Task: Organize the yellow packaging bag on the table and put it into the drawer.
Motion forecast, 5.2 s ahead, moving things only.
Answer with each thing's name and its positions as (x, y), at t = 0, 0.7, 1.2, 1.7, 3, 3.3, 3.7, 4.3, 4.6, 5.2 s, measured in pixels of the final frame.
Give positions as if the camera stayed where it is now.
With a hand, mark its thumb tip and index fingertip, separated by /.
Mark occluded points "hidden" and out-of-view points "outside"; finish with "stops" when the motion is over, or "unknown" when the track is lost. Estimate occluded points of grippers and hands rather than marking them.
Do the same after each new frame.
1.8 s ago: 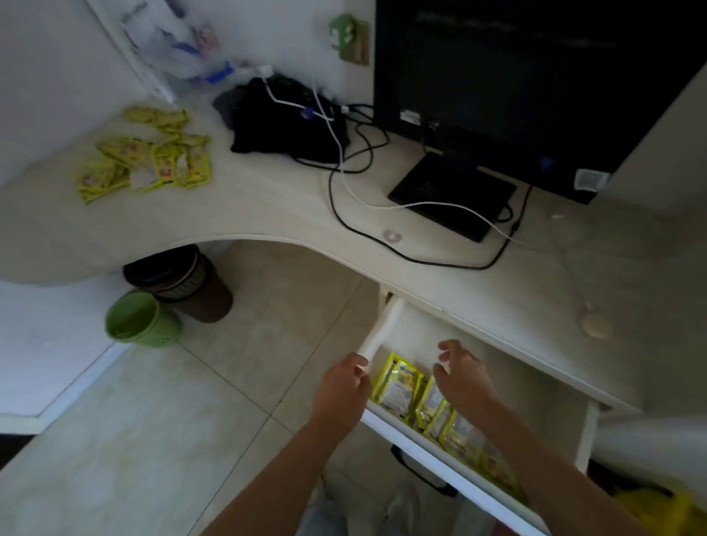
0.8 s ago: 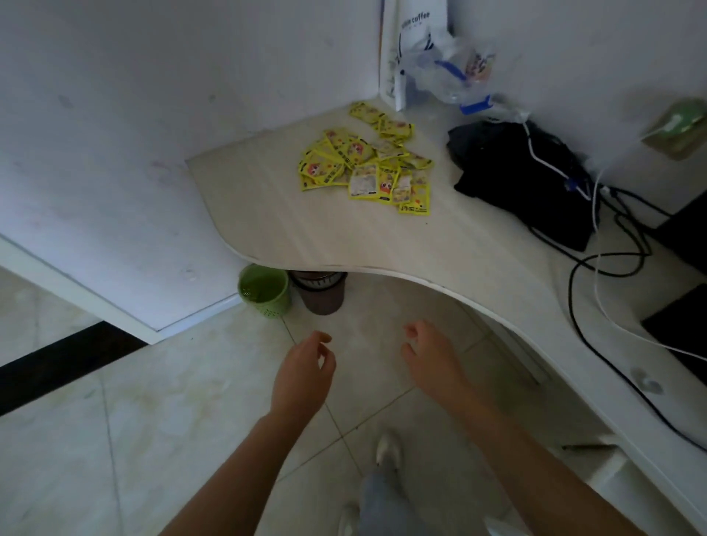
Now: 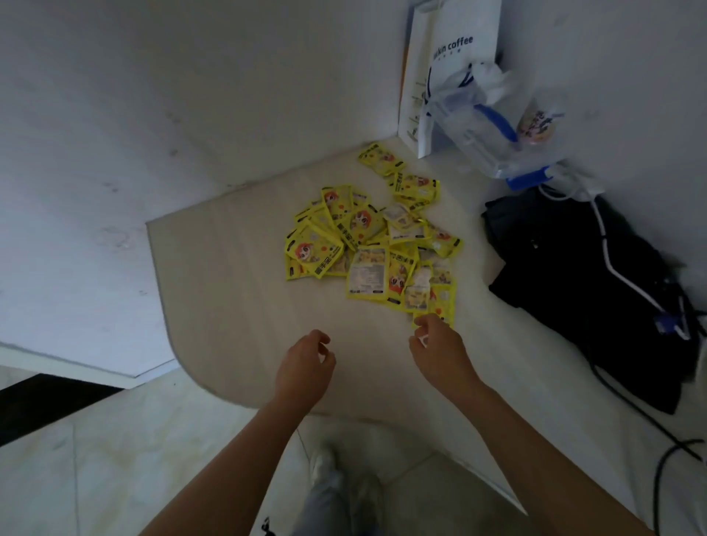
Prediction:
bunch of yellow packets: (313, 250) (313, 250) (313, 250) (313, 250) (312, 252) (308, 251) (297, 249) (290, 239) (305, 224) (323, 212)
bunch of yellow packets: (399, 276) (399, 276) (398, 279) (399, 264) (391, 260) (383, 263) (379, 264) (379, 268) (388, 229) (408, 209)
left hand: (331, 351)/(329, 340) (382, 276)/(364, 254) (388, 273)/(366, 247) (362, 254)/(356, 246) (306, 245)/(304, 244) (304, 244)/(301, 243) (291, 243)/(288, 241) (294, 235)/(282, 233) (306, 216)/(287, 214) (325, 206)/(320, 203)
right hand: (414, 334)/(417, 319) (406, 261)/(420, 271) (421, 267)/(418, 269) (422, 246)/(421, 248) (400, 253)/(405, 256) (395, 257)/(397, 257) (390, 261)/(392, 253) (381, 257)/(386, 251) (391, 220)/(400, 207) (410, 205)/(413, 209)

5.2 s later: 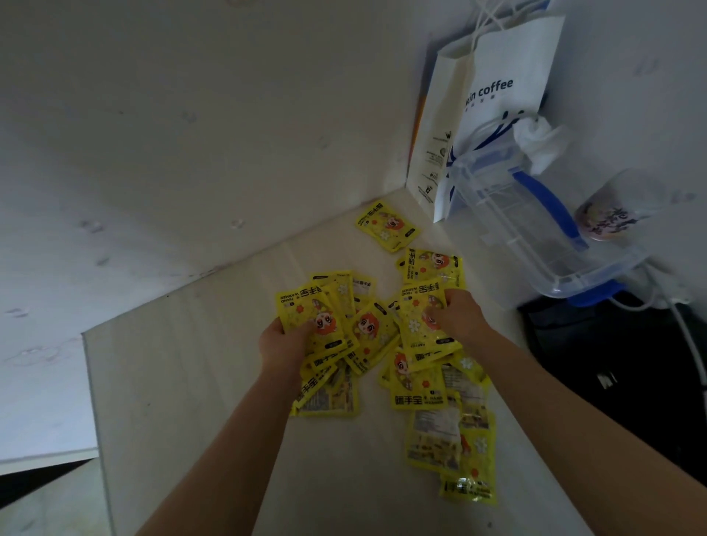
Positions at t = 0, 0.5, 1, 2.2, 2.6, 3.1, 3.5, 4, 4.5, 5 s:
bunch of yellow packets: (315, 323) (316, 328) (322, 353) outside outside outside outside outside outside outside
bunch of yellow packets: (428, 320) (420, 322) (433, 342) outside outside outside hidden outside outside outside
left hand: (316, 323)/(310, 316) (316, 325)/(311, 318) (323, 352)/(316, 340) outside outside outside outside outside outside outside
right hand: (429, 312)/(433, 318) (417, 310)/(423, 306) (437, 331)/(444, 328) outside outside unknown

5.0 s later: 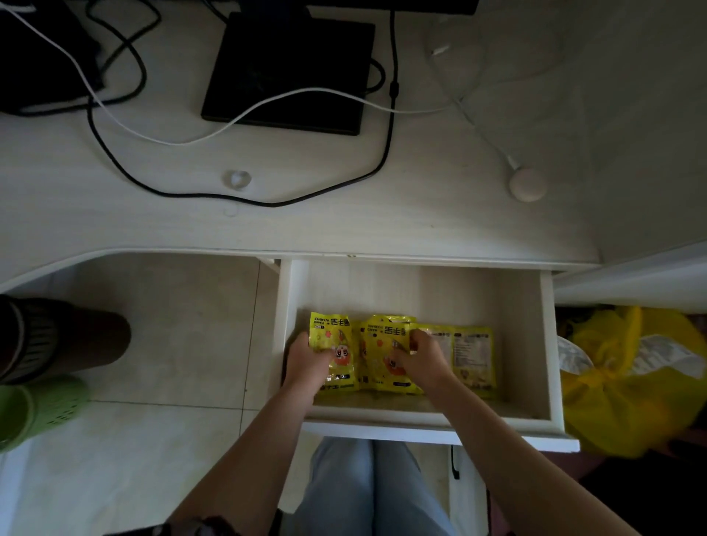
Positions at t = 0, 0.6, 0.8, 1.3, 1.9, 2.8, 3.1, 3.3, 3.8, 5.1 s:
left hand: (333, 349)/(330, 341) (317, 361)/(315, 342) (290, 395)/(292, 376) (128, 524)/(129, 495) outside outside outside outside outside outside
right hand: (394, 352)/(399, 348) (425, 366)/(413, 349) (409, 378)/(398, 361) (246, 455)/(242, 432) outside outside outside outside outside outside

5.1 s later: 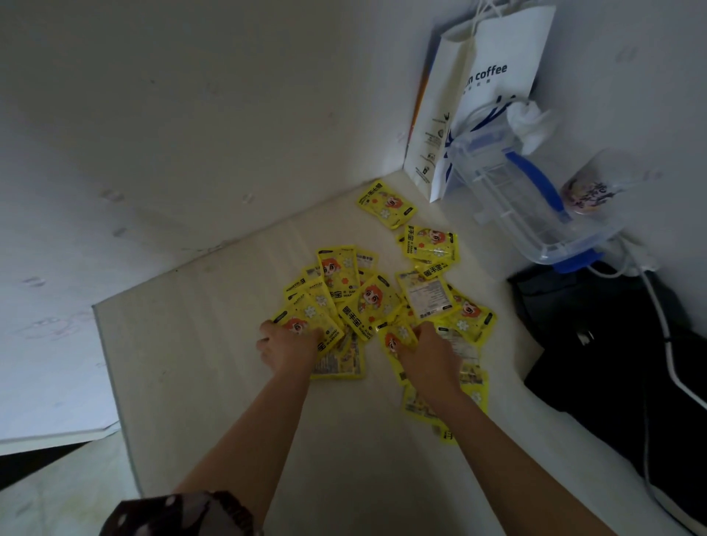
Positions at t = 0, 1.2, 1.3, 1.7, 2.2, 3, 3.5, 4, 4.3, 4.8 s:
bunch of yellow packets: (308, 326) (315, 311) (315, 311) (304, 312) (335, 307) (375, 304) (378, 307) (374, 321) (350, 348) (304, 422)
bunch of yellow packets: (402, 343) (419, 300) (419, 300) (423, 308) (447, 358) (429, 386) (423, 383) (423, 385) (428, 390) (414, 435)
left hand: (323, 331)/(275, 328) (323, 309)/(299, 306) (322, 311)/(301, 306) (309, 313)/(289, 304) (344, 312)/(316, 290) (373, 309)/(363, 283) (373, 315)/(368, 289) (379, 318)/(367, 300) (356, 350)/(345, 335) (310, 423)/(298, 409)
right hand: (392, 338)/(412, 334) (422, 288)/(445, 286) (420, 288)/(443, 286) (420, 294)/(439, 296) (444, 350)/(471, 339) (430, 383)/(446, 373) (426, 381)/(444, 366) (429, 384)/(439, 376) (430, 385)/(443, 380) (412, 428)/(428, 418)

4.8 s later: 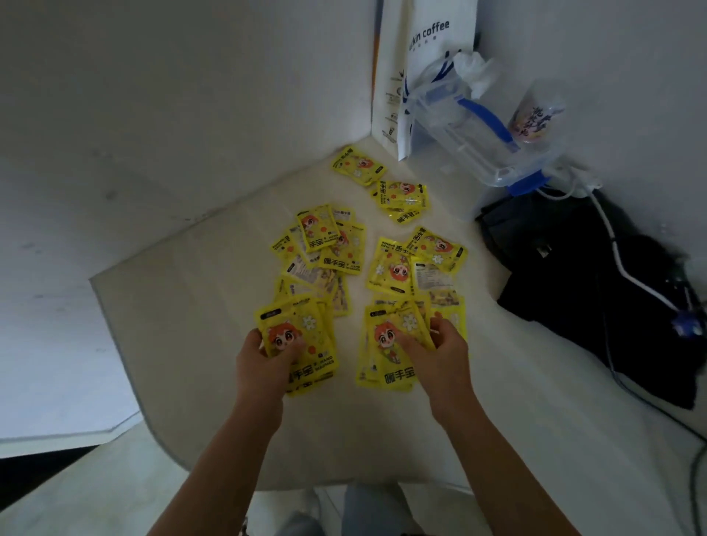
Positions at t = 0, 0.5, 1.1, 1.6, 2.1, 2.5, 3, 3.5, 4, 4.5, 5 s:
bunch of yellow packets: (297, 344) (301, 473) outside outside outside outside outside outside outside stops
bunch of yellow packets: (398, 344) (402, 509) outside outside outside outside outside outside outside stops
left hand: (302, 341)/(290, 331) (304, 478)/(298, 454) outside outside outside outside outside outside outside outside outside
right hand: (393, 329)/(407, 323) (411, 521)/(430, 513) outside unknown

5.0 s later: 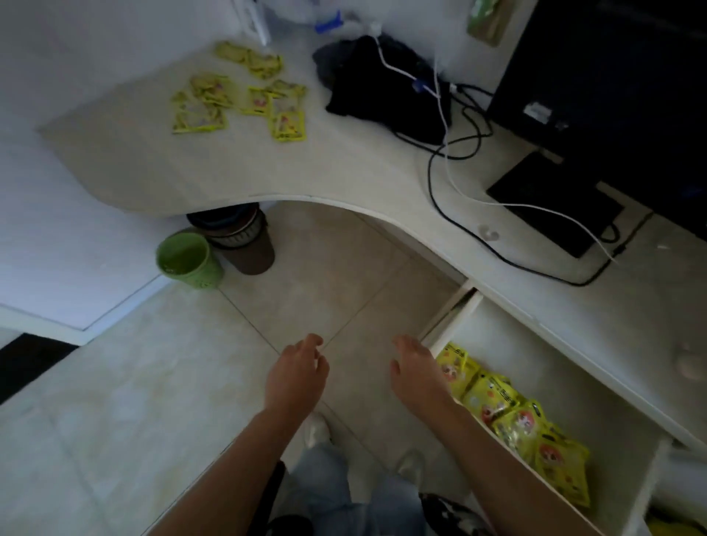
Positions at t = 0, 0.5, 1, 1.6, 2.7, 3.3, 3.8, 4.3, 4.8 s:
bunch of yellow packets: (202, 118) (202, 118) (202, 118) (202, 118) (202, 118) (197, 122) (192, 101) (203, 112) (202, 112)
bunch of yellow packets: (288, 125) (288, 125) (288, 125) (288, 125) (283, 129) (280, 131) (277, 101) (283, 98) (284, 109)
left hand: (321, 350)/(321, 336) (204, 293)/(204, 281) (187, 209)/(187, 203) (187, 145)/(189, 140) (196, 140)/(199, 122) (187, 137)/(192, 130) (187, 106)/(186, 111) (198, 113)/(197, 103) (197, 113)/(188, 98)
right hand: (394, 361)/(394, 344) (276, 276)/(282, 260) (248, 184)/(251, 175) (243, 125)/(247, 121) (273, 123)/(299, 112) (270, 128)/(289, 121) (264, 95)/(277, 107) (271, 89)/(283, 103) (272, 99)/(296, 104)

